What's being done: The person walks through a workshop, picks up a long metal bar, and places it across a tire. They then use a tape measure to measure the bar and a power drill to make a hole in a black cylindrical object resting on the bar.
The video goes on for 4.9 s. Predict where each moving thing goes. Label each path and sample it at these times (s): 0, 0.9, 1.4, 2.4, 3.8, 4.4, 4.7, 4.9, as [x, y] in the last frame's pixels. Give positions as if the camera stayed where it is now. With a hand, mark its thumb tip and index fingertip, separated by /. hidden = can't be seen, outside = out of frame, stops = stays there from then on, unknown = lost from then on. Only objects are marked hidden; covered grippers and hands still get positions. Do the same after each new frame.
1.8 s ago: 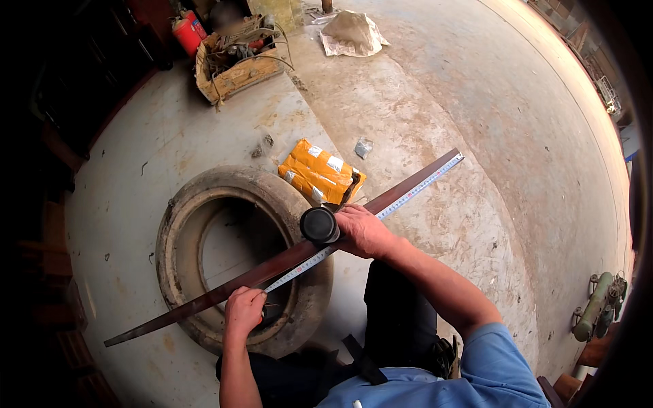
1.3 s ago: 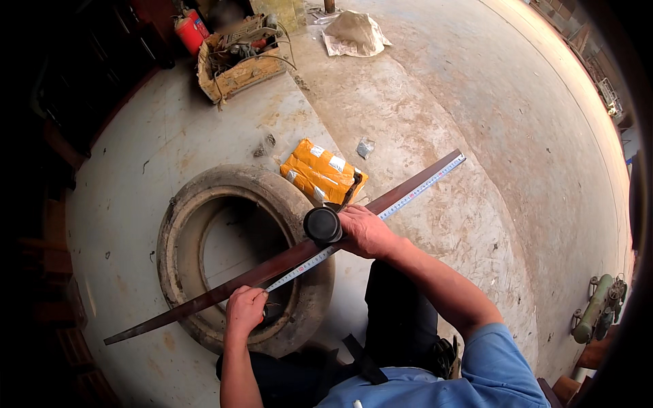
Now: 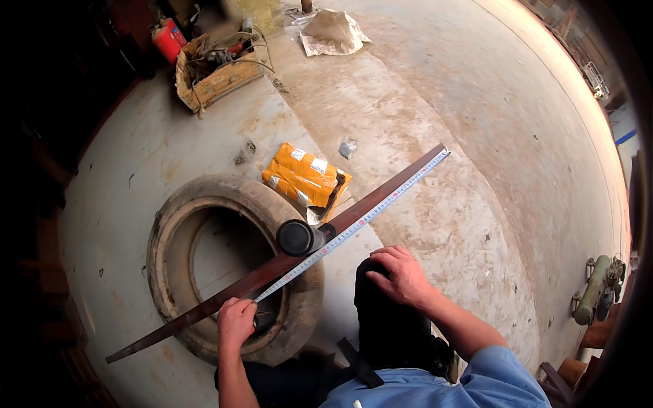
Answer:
orange and black tape measure: [260, 319] [257, 319] [260, 320] [294, 349] [274, 355] [291, 348] [304, 347] [303, 349]
left hand: [253, 305]/[253, 303] [253, 304]/[252, 302] [255, 306]/[254, 304] [303, 333]/[307, 332] [264, 334]/[273, 333] [286, 329]/[293, 329] [299, 329]/[306, 329] [296, 326]/[305, 324]

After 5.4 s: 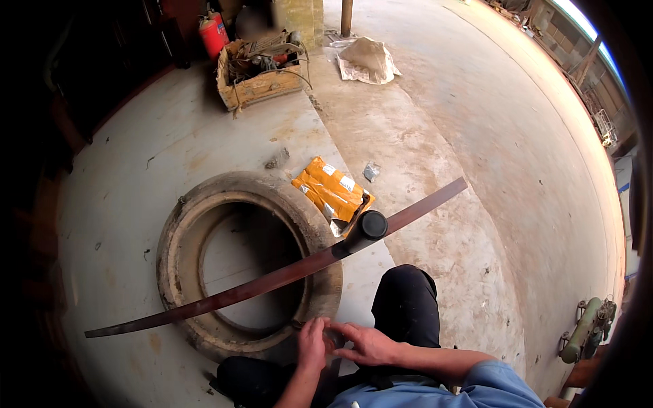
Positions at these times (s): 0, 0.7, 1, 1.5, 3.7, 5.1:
orange and black tape measure: [335, 342] [374, 311] [439, 236] hidden [375, 310] [375, 310]
green cordless drill: hidden hidden hidden hidden [218, 386] [232, 406]
long reddish-brown bar: [301, 269] [301, 269] [301, 269] [292, 271] stops
black tapered cylinder: [365, 230] [365, 230] [365, 230] [350, 237] [360, 233] [360, 233]
left hand: [316, 319]/[326, 321] [325, 309]/[318, 299] [335, 268]/[325, 244] [342, 265]/[331, 246] [185, 376]/[176, 373] [236, 405]/[237, 400]
right hand: [337, 352]/[332, 322] [371, 317]/[368, 294] [434, 239]/[435, 230] [382, 310]/[382, 302] [410, 292]/[413, 265] [407, 288]/[410, 265]

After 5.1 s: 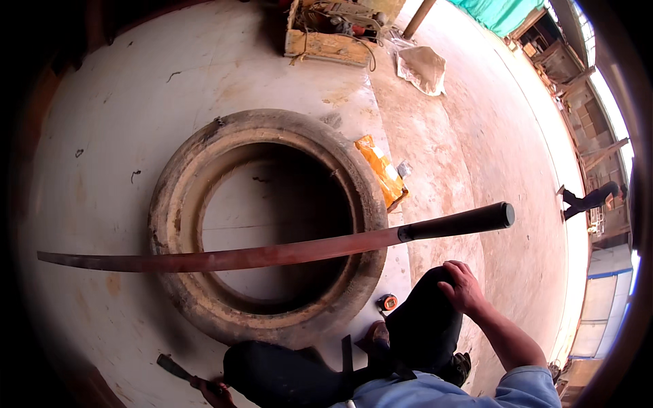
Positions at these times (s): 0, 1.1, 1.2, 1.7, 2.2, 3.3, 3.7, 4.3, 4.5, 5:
green cordless drill: [192, 379] [420, 341] [430, 334] [492, 288] [487, 253] [453, 219] [451, 218] [448, 216] [447, 213] [442, 213]
black tapered cylinder: [459, 221] [459, 221] [459, 221] [459, 221] [441, 216] stops
left hand: [199, 381]/[199, 373] [405, 348]/[439, 318] [423, 339]/[455, 310] [399, 248]/[399, 221] [398, 245]/[392, 229] stops
right hand: [440, 287]/[446, 266] [434, 368]/[417, 347] [447, 357]/[436, 336] [509, 299]/[502, 277] [503, 261]/[495, 238] [468, 234]/[462, 235] [466, 235]/[460, 235] [464, 233]/[458, 232] [460, 230]/[455, 232] [456, 229]/[453, 230]

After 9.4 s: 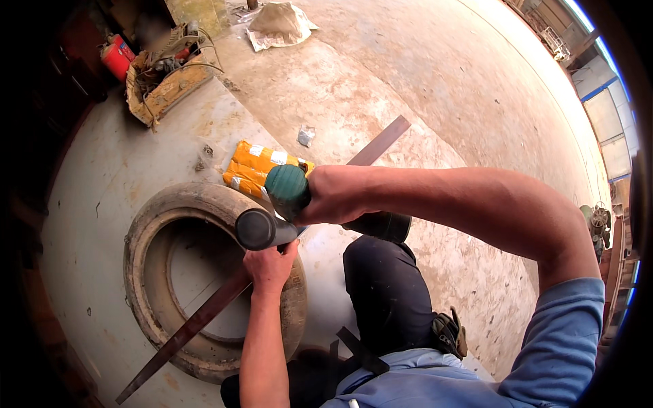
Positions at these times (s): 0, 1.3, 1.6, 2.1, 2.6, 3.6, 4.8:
green cordless drill: [301, 193] [301, 193] [301, 192] [301, 193] [301, 191] [314, 179] [304, 190]
right hand: [299, 224]/[318, 216] [302, 222]/[316, 211] [301, 221]/[314, 212] [303, 221]/[316, 212] [301, 221]/[320, 213] [305, 207]/[328, 208] [304, 222]/[324, 214]

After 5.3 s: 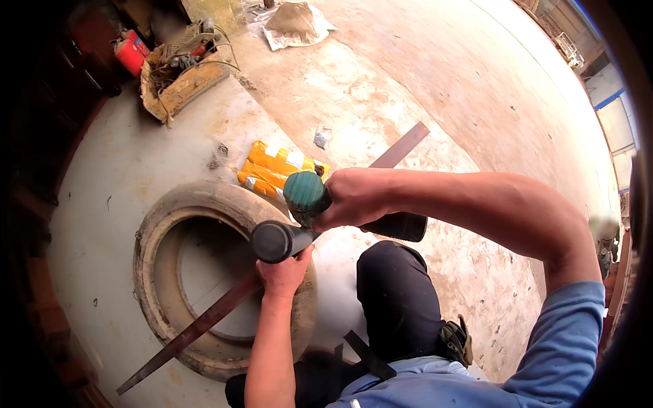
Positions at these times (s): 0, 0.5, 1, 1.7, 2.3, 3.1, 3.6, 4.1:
green cordless drill: [319, 199] [377, 55] [443, 224] [360, 242] [359, 249] stops
long reddish-brown bar: [255, 280] [257, 281] [291, 254] [291, 255] [273, 267] [245, 289] stops
black tapered cylinder: [279, 241] [280, 245] [275, 263] [268, 268] [322, 215] [293, 241] stops
left hand: [308, 248]/[292, 237] [305, 248]/[289, 238] [305, 249]/[297, 235] [305, 250]/[295, 234] [311, 253]/[289, 224] outside outside outside
right hand: [319, 228]/[340, 215] [388, 88]/[379, 103] [450, 214]/[439, 229] [360, 233]/[355, 245] [397, 237]/[397, 241] [411, 196]/[412, 204] [397, 306]/[384, 267] [406, 390]/[403, 355]

